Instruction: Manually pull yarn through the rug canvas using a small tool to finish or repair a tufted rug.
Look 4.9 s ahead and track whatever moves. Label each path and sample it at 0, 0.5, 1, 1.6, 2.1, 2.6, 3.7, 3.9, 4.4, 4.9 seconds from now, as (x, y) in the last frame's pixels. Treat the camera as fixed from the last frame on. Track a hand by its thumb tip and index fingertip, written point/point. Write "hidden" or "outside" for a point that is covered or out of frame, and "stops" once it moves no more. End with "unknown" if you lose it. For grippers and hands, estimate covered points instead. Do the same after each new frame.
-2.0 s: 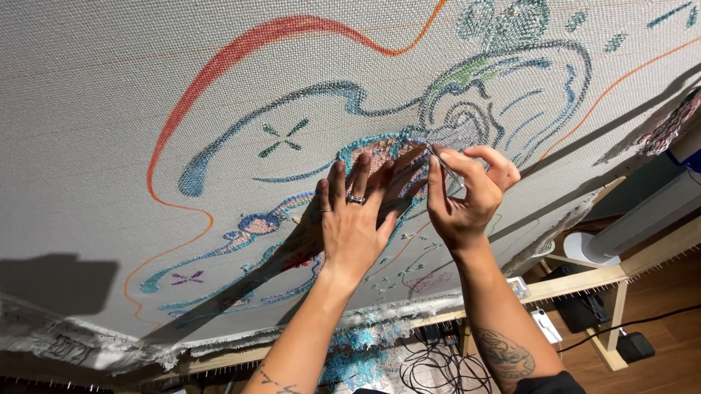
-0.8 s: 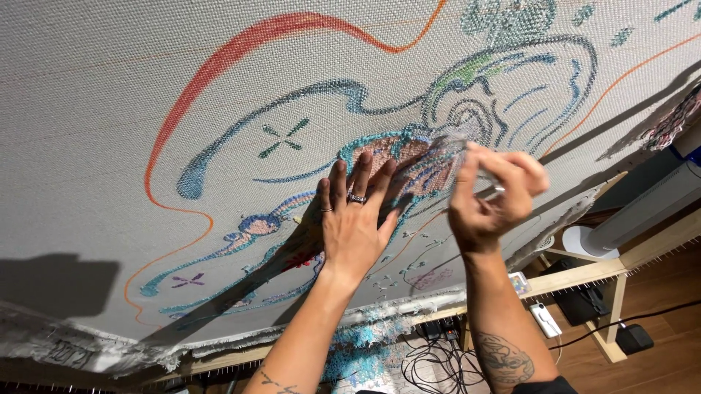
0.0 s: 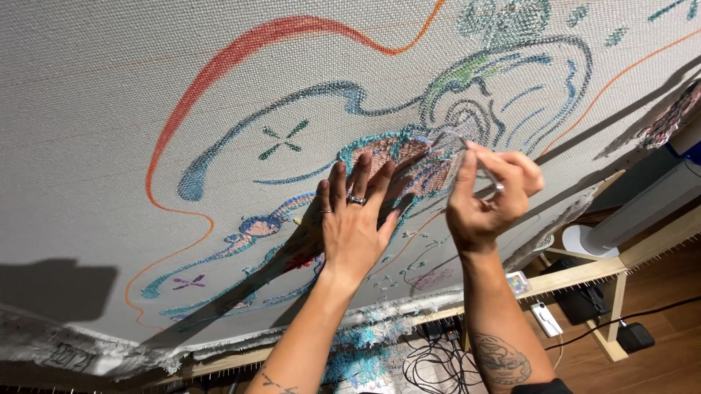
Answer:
metal tweezers: (487, 173) (452, 169) (448, 170) (454, 171) (490, 172) (448, 172) (491, 170) (456, 174) (449, 178) (450, 178)
right hand: (470, 151)/(476, 154) (439, 151)/(442, 155) (435, 155)/(442, 158) (437, 156)/(445, 158) (475, 152)/(484, 158) (436, 155)/(442, 158) (477, 151)/(481, 152) (443, 160)/(451, 163) (438, 162)/(439, 167) (437, 162)/(445, 167)

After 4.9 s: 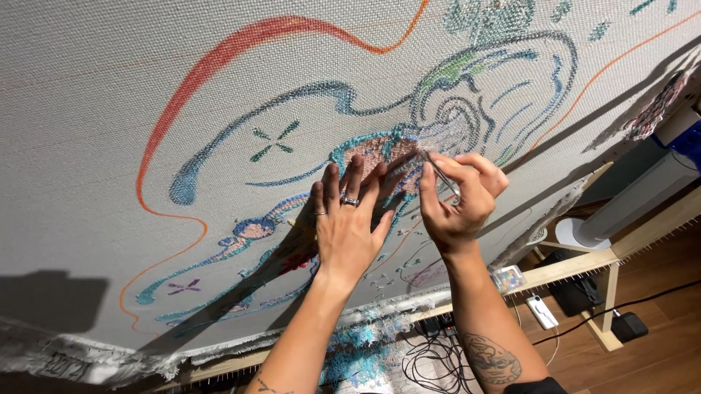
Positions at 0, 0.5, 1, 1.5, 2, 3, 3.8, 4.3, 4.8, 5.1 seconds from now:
metal tweezers: (440, 175) (469, 174) (436, 172) (441, 173) (444, 180) (483, 177) (494, 174) (473, 177) (457, 170) (444, 174)
tuft of pale pink yarn: hidden hidden hidden hidden (428, 149) (436, 161) (432, 174) (416, 233) (410, 207) hidden
left hand: (392, 211)/(383, 166) (390, 211)/(382, 166) (391, 211)/(384, 167) (391, 212)/(382, 167) (391, 214)/(383, 168) (393, 213)/(382, 170) (421, 150)/(425, 147) (412, 217)/(385, 222) (412, 198)/(395, 199) (407, 193)/(405, 190)
right hand: (426, 159)/(435, 164) (457, 152)/(460, 156) (423, 155)/(428, 161) (425, 155)/(432, 161) (430, 157)/(435, 165) (458, 170)/(469, 173) (471, 180)/(475, 173) (451, 172)/(459, 164) (437, 163)/(444, 159) (425, 161)/(432, 159)

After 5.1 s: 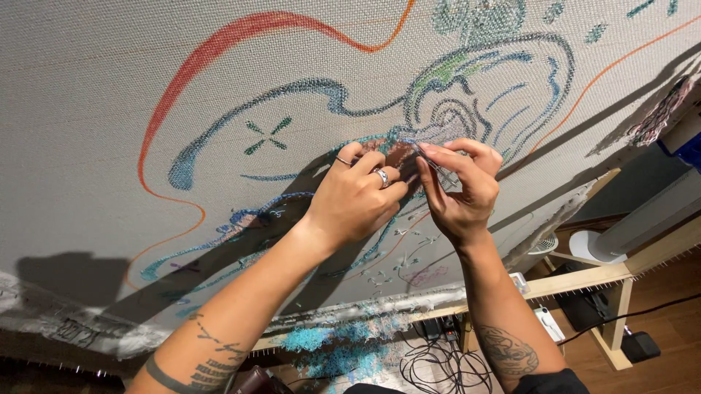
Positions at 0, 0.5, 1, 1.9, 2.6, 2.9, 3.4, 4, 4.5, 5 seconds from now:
metal tweezers: (436, 170) (441, 172) (428, 178) (421, 158) (413, 160) (419, 160) (412, 160) (411, 160) (412, 159) (425, 158)
left hand: (399, 187)/(398, 184) (395, 144)/(408, 101) (385, 149)/(408, 100) (385, 144)/(405, 98) (402, 147)/(404, 98) (397, 145)/(404, 101) (399, 146)/(404, 101) (391, 144)/(404, 100) (397, 149)/(406, 101) (390, 144)/(407, 100)
right hand: (418, 156)/(424, 154) (423, 161)/(426, 156) (412, 172)/(414, 164) (414, 152)/(415, 149) (404, 156)/(405, 147) (412, 149)/(408, 144) (404, 152)/(403, 143) (402, 150)/(403, 142) (406, 155)/(409, 149) (419, 149)/(420, 145)

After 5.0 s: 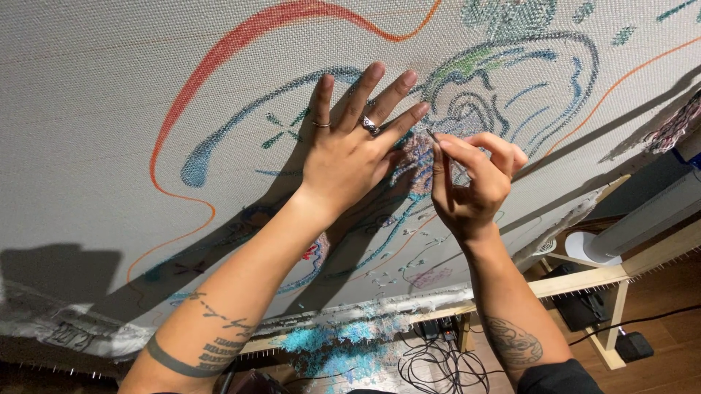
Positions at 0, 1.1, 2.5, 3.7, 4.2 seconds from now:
metal tweezers: (447, 155) (458, 163) (472, 171) (432, 159) (443, 161)
right hand: (441, 146)/(443, 142) (442, 149)/(448, 147) (464, 148)/(465, 156) (426, 151)/(425, 146) (433, 156)/(439, 150)

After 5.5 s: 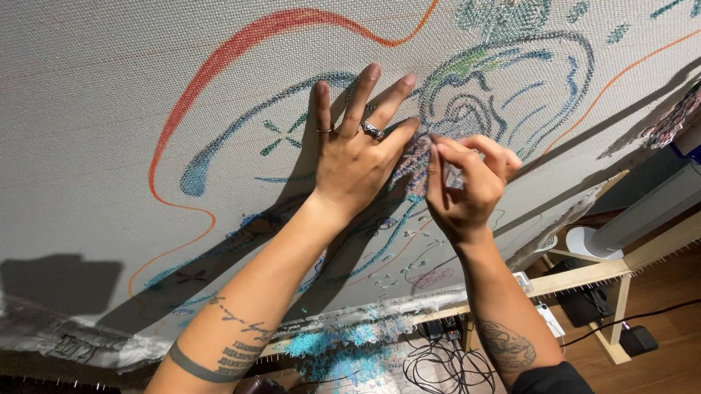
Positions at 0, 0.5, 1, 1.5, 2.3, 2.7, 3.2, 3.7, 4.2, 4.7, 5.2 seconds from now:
metal tweezers: (446, 160) (434, 158) (474, 161) (445, 156) (446, 156) (446, 153) (459, 154) (447, 162) (458, 167) (447, 164) (473, 173)
left hand: (417, 128)/(415, 115) (418, 132)/(414, 115) (417, 136)/(413, 117) (416, 135)/(414, 115) (416, 136)/(413, 114) (414, 138)/(414, 116) (413, 140)/(415, 117) (417, 141)/(416, 117) stops
right hand: (434, 149)/(438, 147) (425, 152)/(431, 146) (460, 147)/(467, 150) (429, 150)/(436, 144) (433, 148)/(439, 145) (430, 151)/(439, 141) (437, 151)/(443, 149) (428, 155)/(441, 152) (442, 151)/(447, 153) (433, 154)/(442, 150) (456, 161)/(461, 157)

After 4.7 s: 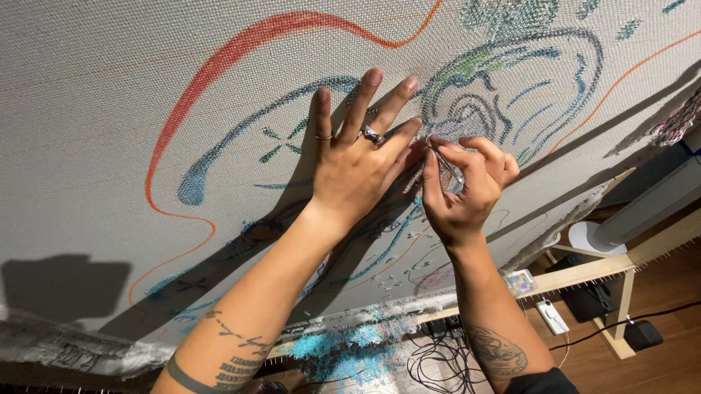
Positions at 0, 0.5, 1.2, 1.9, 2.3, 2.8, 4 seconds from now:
metal tweezers: (446, 164) (472, 174) (470, 167) (474, 169) (456, 158) (465, 164) (458, 161)
left hand: (418, 143)/(417, 116) (418, 142)/(416, 119) (424, 148)/(425, 114) (431, 151)/(428, 114) (416, 148)/(428, 116) stops
right hand: (431, 154)/(440, 151) (454, 162)/(459, 157) (451, 156)/(460, 151) (444, 163)/(457, 160) (437, 155)/(446, 147) (443, 156)/(455, 151) (437, 156)/(447, 151)

